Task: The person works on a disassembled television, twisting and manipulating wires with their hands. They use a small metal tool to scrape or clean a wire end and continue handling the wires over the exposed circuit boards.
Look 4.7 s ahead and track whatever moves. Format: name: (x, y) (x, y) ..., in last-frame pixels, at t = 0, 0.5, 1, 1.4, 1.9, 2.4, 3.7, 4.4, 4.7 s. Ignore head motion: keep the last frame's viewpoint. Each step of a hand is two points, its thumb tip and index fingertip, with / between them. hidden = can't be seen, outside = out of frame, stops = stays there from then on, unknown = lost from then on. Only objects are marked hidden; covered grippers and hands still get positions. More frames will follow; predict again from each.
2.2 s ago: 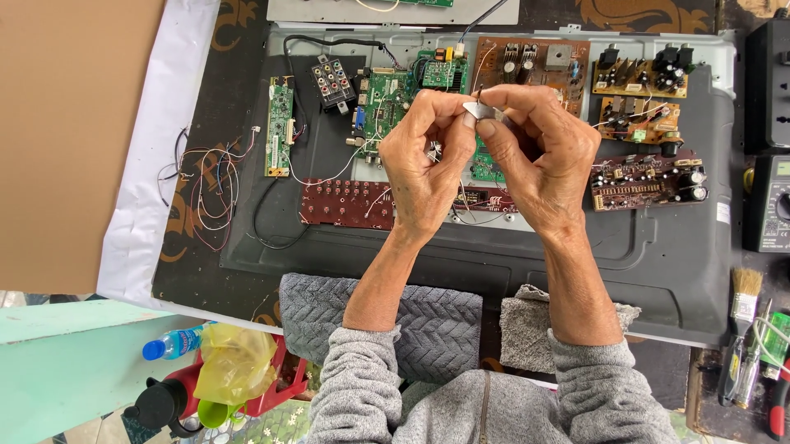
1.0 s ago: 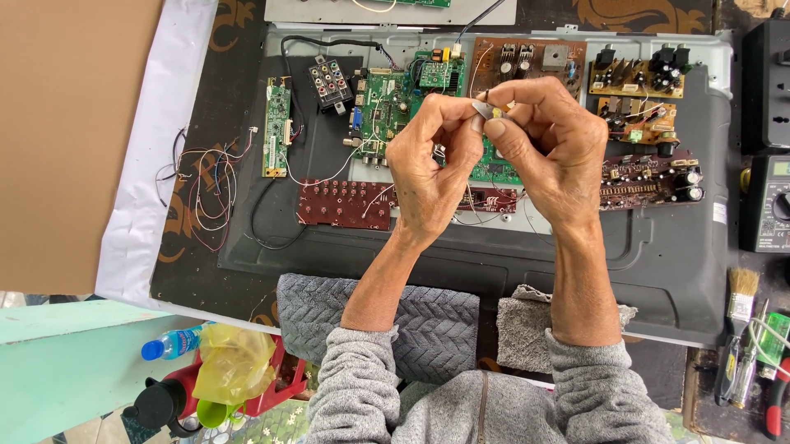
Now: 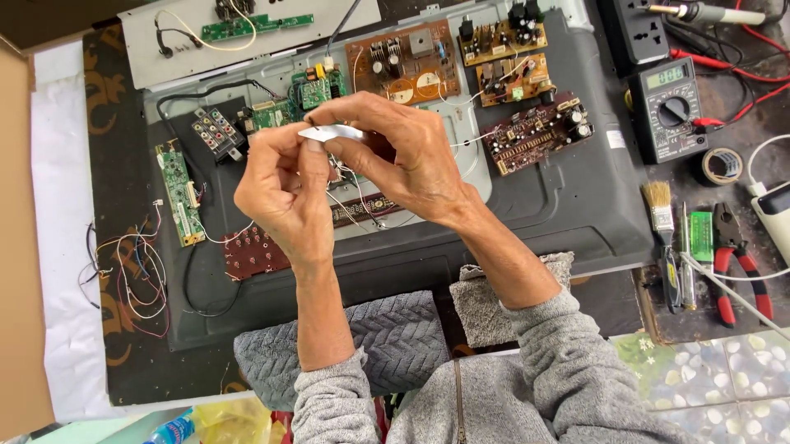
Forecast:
thin pinkish-white wire: (352, 185) (355, 178) (367, 186) (369, 184) (369, 188) (360, 186) (371, 194) stops
left hand: (309, 136)/(315, 137) (318, 131)/(320, 129) (319, 132)/(318, 130) (322, 132)/(319, 133) (319, 129)/(313, 119) (317, 133)/(311, 122) (312, 126)/(309, 123) (310, 132)/(307, 130) (307, 134)/(306, 131)
right hand: (326, 141)/(317, 118) (330, 136)/(316, 115) (333, 135)/(321, 112) (337, 135)/(328, 111) (333, 132)/(310, 92) (335, 137)/(305, 103) (337, 137)/(310, 101) (332, 139)/(314, 117) (330, 139)/(313, 115)

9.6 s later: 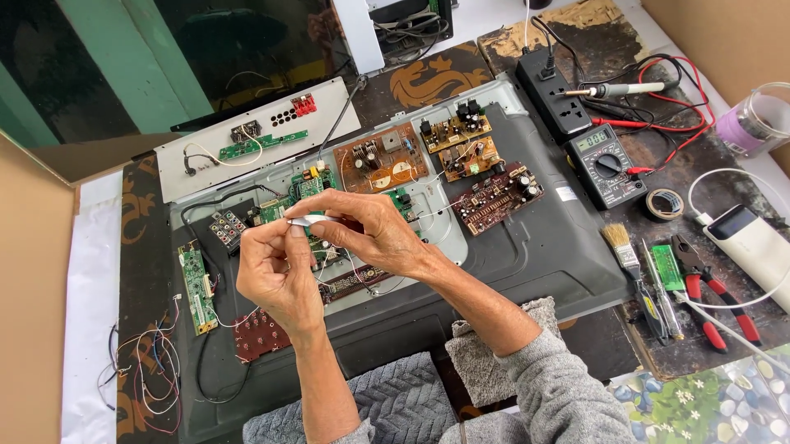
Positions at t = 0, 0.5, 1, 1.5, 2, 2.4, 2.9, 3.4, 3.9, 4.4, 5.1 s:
thin pinkish-white wire: (349, 261) (352, 266) (352, 269) (351, 270) (350, 268) (290, 278) (348, 265) (346, 264) (342, 262) (339, 263) (334, 262)

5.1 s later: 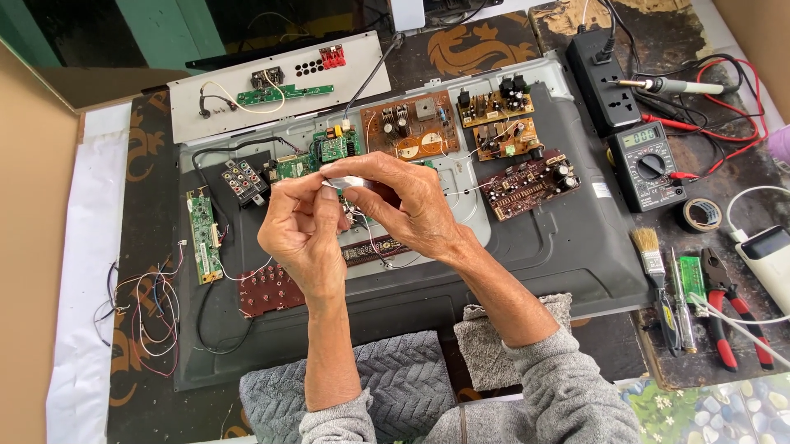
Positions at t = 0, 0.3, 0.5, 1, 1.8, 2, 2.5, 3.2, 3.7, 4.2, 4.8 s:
thin pinkish-white wire: (367, 226) (364, 226) (364, 226) (363, 228) (349, 237) (347, 239) (346, 241) (345, 250) (345, 251) (347, 256) (355, 255)

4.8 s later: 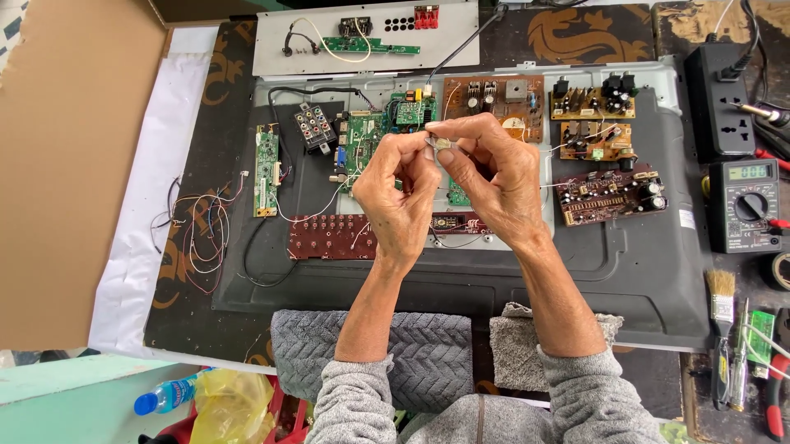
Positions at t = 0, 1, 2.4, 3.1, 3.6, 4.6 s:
thin pinkish-white wire: (432, 222) (434, 220) (402, 156) (407, 156) (432, 188) (435, 193)

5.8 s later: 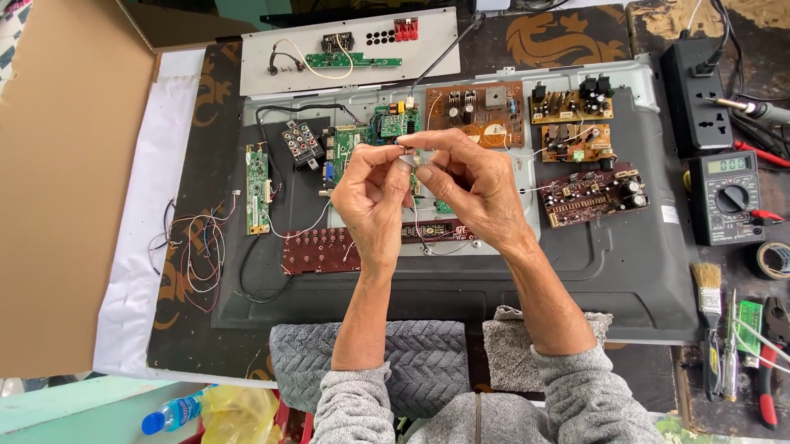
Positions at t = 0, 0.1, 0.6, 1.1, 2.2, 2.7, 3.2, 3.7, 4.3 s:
thin pinkish-white wire: (413, 207) (412, 207) (413, 208) (379, 172) (377, 170) (375, 173) stops
left hand: (407, 158)/(405, 154) (403, 158)/(401, 155) (405, 157)/(406, 158) (402, 152)/(397, 149) (397, 158)/(396, 150) stops

